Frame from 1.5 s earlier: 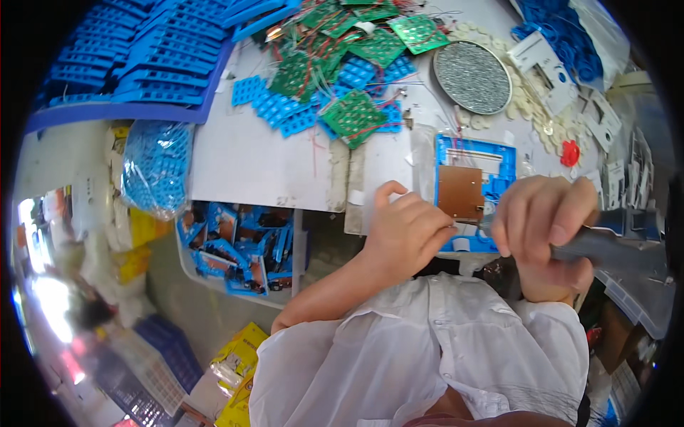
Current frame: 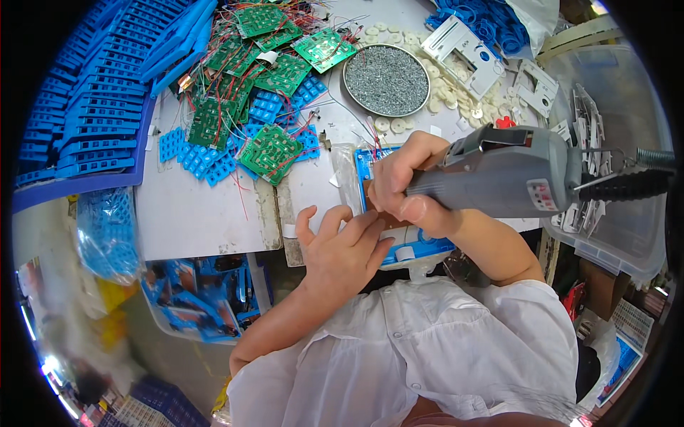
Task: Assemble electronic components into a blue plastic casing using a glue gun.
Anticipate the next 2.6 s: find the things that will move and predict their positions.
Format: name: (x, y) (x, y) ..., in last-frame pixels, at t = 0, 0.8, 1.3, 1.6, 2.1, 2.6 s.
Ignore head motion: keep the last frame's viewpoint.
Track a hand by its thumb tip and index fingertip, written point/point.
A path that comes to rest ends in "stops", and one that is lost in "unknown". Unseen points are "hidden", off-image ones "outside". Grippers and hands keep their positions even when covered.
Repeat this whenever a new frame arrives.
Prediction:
gray electric screwdriver: (486, 176) (574, 86) (598, 117) stops
left hand: (386, 241)/(380, 221) (378, 262)/(382, 249) (390, 244)/(392, 236) stops
right hand: (386, 211)/(393, 177) (550, 119)/(551, 46) (408, 240)/(405, 222) (410, 236)/(408, 223) stops

